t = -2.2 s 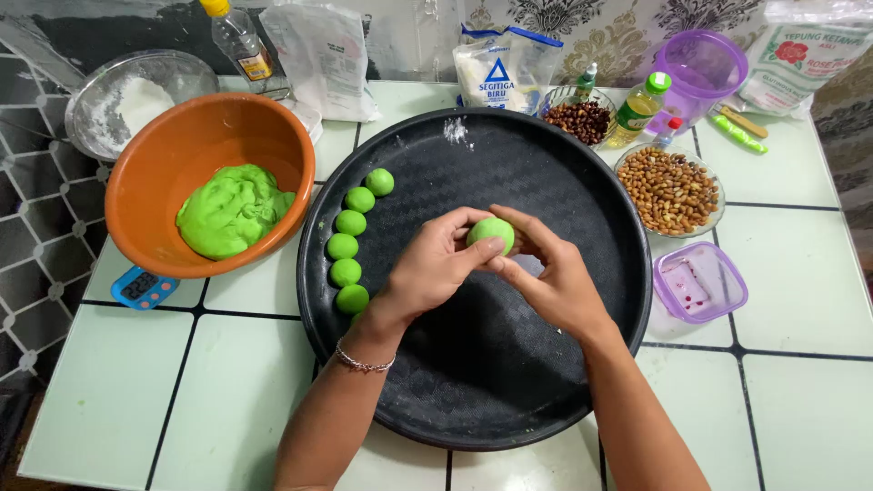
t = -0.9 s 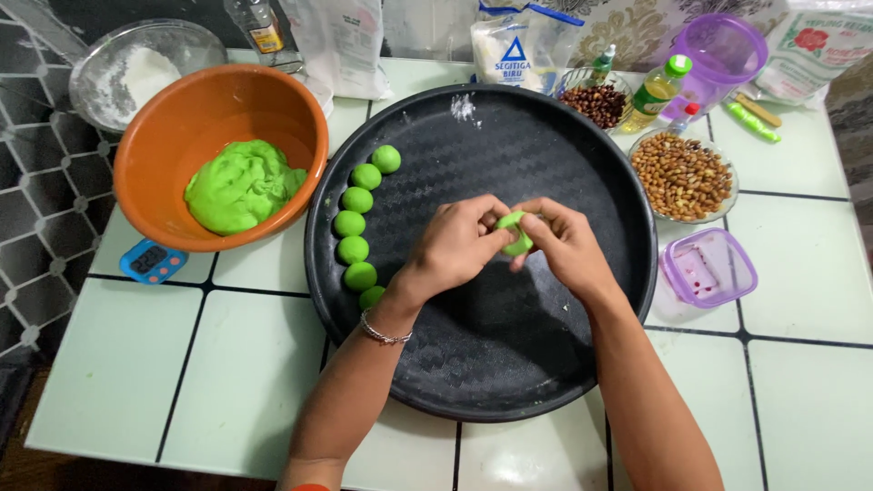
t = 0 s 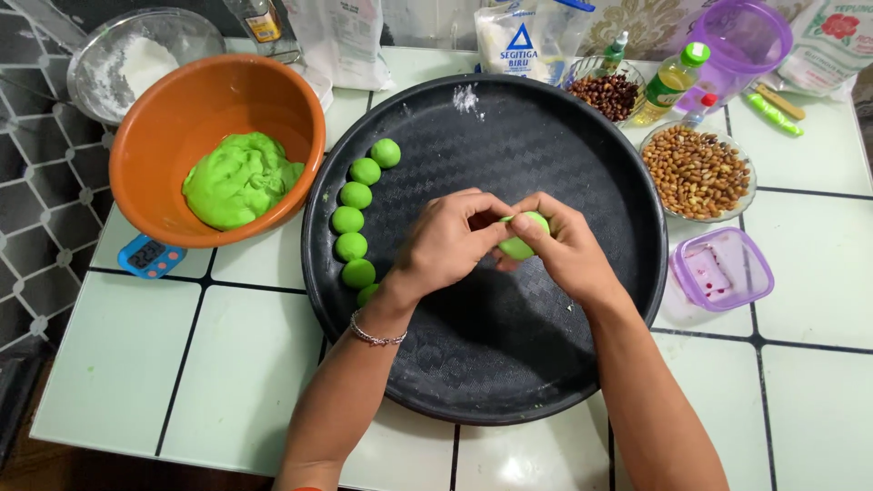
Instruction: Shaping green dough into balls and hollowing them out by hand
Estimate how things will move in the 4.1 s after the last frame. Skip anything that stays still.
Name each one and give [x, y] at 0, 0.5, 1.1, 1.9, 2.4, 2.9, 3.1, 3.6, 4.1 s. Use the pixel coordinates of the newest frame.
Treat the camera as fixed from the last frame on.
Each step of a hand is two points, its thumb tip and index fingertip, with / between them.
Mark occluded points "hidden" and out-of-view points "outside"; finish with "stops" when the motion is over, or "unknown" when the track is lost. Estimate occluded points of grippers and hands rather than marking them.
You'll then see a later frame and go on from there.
green dough piece: [524, 235] [528, 226] [550, 222] [535, 223] [525, 214] [516, 218] [513, 231] [516, 236] [521, 230]
small green dough scrap: hidden [501, 202] [418, 183] hidden hidden hidden hidden hidden hidden
left hand: [504, 226]/[515, 218] [503, 206]/[509, 198] [418, 194]/[429, 183] [260, 158]/[251, 142] [523, 226]/[517, 197] [514, 212]/[519, 191] [514, 210]/[523, 202] [515, 216]/[507, 200] [519, 227]/[519, 214]
right hand: [513, 220]/[503, 222] [514, 251]/[525, 211] [521, 226]/[531, 215] [541, 199]/[522, 191] [533, 211]/[535, 173] [531, 209]/[533, 189] [527, 212]/[526, 202] [529, 216]/[525, 209] [534, 204]/[535, 185]

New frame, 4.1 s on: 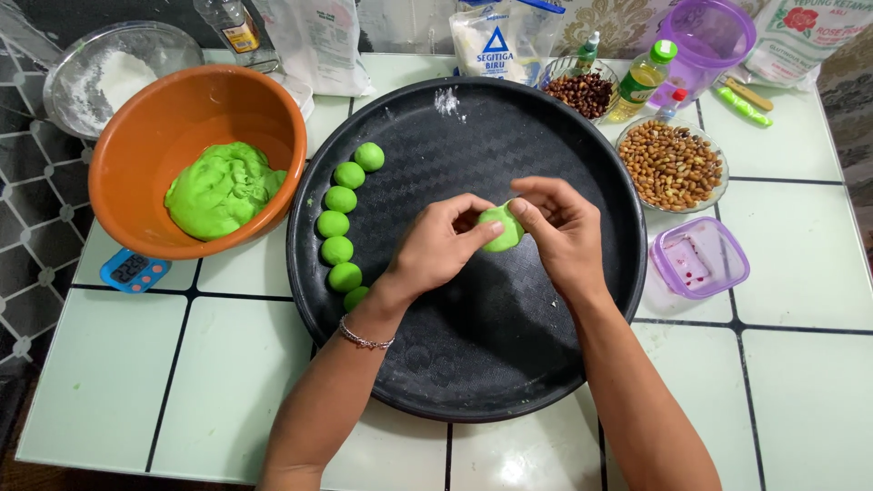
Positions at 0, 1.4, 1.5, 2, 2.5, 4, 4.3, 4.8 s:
green dough piece: [501, 228] [440, 347] [440, 353] [463, 236] [463, 255] [473, 240] stops
round black tray: [467, 250] [467, 250] [467, 250] [469, 261] [462, 283] [462, 270] stops
left hand: [498, 224]/[498, 212] [456, 334]/[454, 327] [457, 338]/[455, 330] [459, 212]/[457, 211] [464, 230]/[460, 230] [466, 223]/[473, 219] stops
right hand: [512, 202]/[512, 183] [457, 338]/[459, 350] [458, 348]/[459, 357] [451, 429]/[439, 415] [475, 450]/[444, 441] [482, 222]/[475, 226] [490, 217]/[475, 209] [488, 222]/[475, 215]

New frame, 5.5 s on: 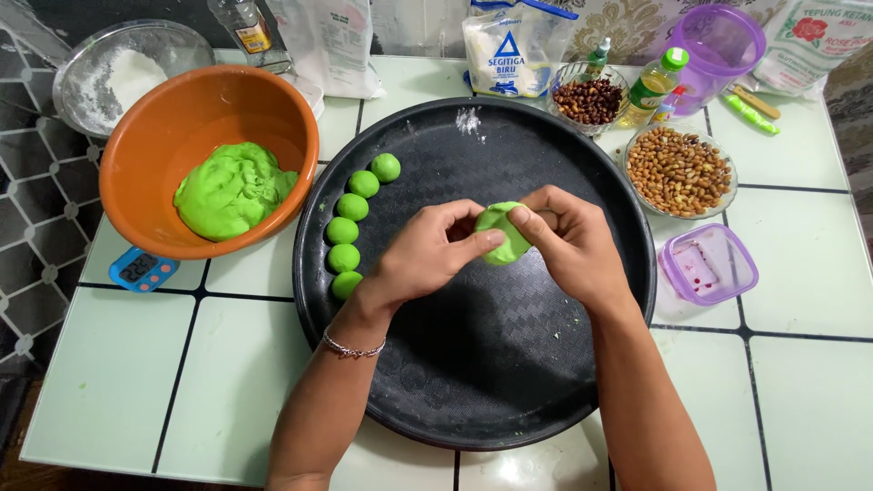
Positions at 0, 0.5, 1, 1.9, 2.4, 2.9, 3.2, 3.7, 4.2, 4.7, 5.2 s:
left hand: [502, 236]/[499, 234] [501, 237]/[501, 234] [494, 220]/[497, 228] [499, 232]/[495, 237] [501, 219]/[497, 211] [494, 221]/[491, 209] [503, 235]/[500, 222] [496, 228]/[496, 230] [494, 224]/[493, 240] [491, 209]/[496, 216] [499, 228]/[499, 230]

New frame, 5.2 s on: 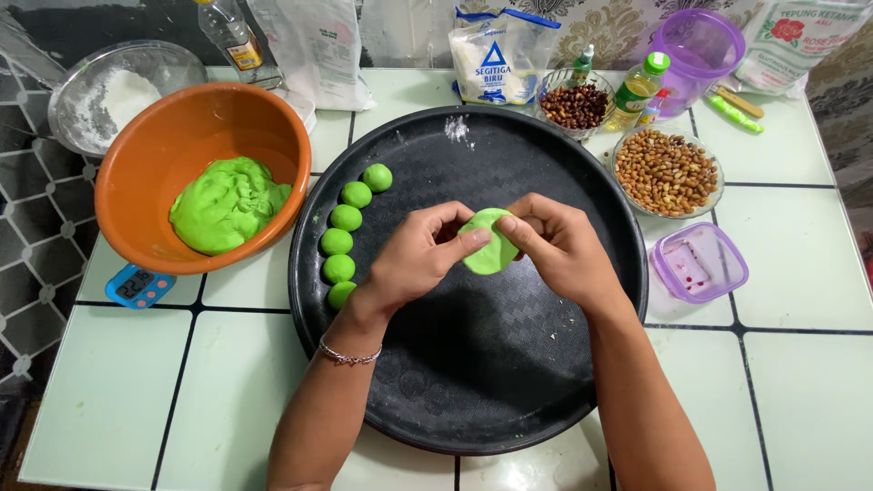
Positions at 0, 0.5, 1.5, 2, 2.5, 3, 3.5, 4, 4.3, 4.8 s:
left hand: [489, 233]/[488, 235] [491, 234]/[491, 229] [485, 230]/[482, 230] [488, 224]/[491, 227] [496, 252]/[485, 242] [493, 227]/[491, 214] [493, 234]/[495, 237] [490, 229]/[488, 233] [489, 223]/[481, 220] [486, 221]/[487, 228]
right hand: [504, 223]/[494, 224] [498, 227]/[492, 239] [506, 224]/[495, 231] [499, 231]/[494, 243] [513, 221]/[502, 227] [509, 224]/[504, 222] [508, 228]/[492, 216] [519, 217]/[503, 205] [512, 227]/[502, 215] [501, 233]/[492, 216]

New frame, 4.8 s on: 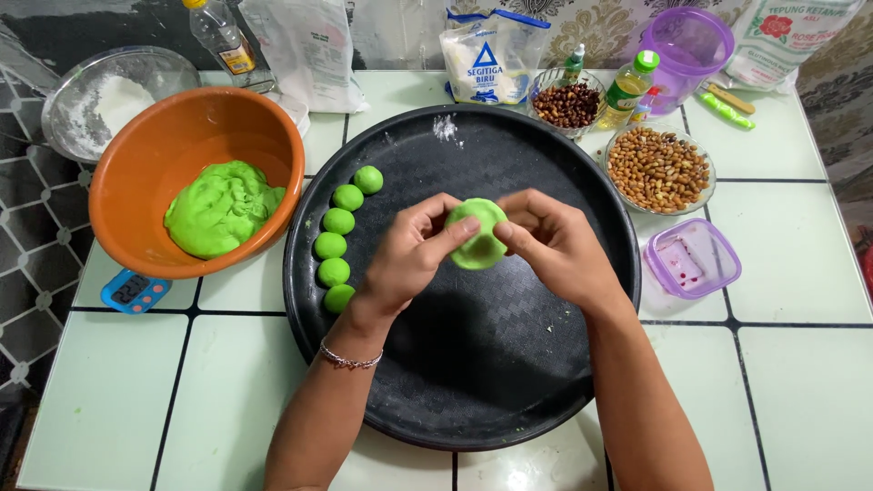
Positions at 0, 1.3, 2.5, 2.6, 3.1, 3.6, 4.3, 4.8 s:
green dough piece: [477, 233] [476, 244] [488, 246] [492, 241] [490, 242] [480, 243] [490, 264] [485, 243]
left hand: [478, 219]/[479, 226] [479, 223]/[481, 228] [484, 230]/[487, 229] [489, 230]/[488, 219] [480, 228]/[486, 224] [481, 229]/[483, 226] [486, 237]/[489, 227] [482, 236]/[482, 237]
right hand: [493, 231]/[484, 215] [495, 229]/[484, 223] [497, 231]/[488, 224] [499, 224]/[490, 214] [504, 225]/[493, 204] [489, 229]/[484, 237] [500, 236]/[494, 246] [499, 235]/[488, 226]

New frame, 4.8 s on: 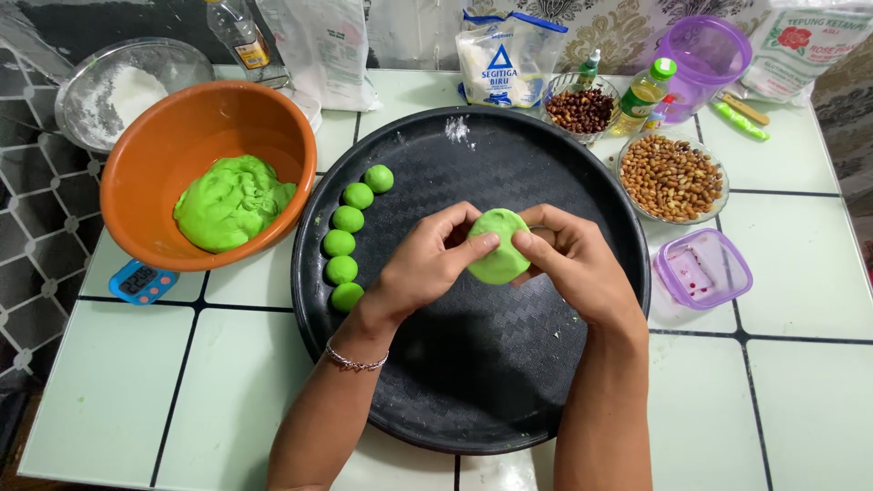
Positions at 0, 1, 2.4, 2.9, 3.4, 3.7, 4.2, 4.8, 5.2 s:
green dough piece: [499, 245] [495, 236] [480, 226] [489, 234] [489, 239] [499, 240] [501, 246] stops
left hand: [496, 238]/[496, 239] [493, 233]/[491, 218] [476, 207]/[470, 200] [489, 218]/[485, 211] [494, 227]/[490, 224] [497, 226]/[495, 212] [498, 232]/[494, 223] stops
right hand: [514, 237]/[503, 228] [508, 226]/[500, 211] [519, 226]/[489, 219] [512, 222]/[500, 228] [508, 223]/[493, 218] [515, 218]/[505, 228] [516, 215]/[504, 216] [508, 219]/[506, 226] [508, 219]/[501, 227]

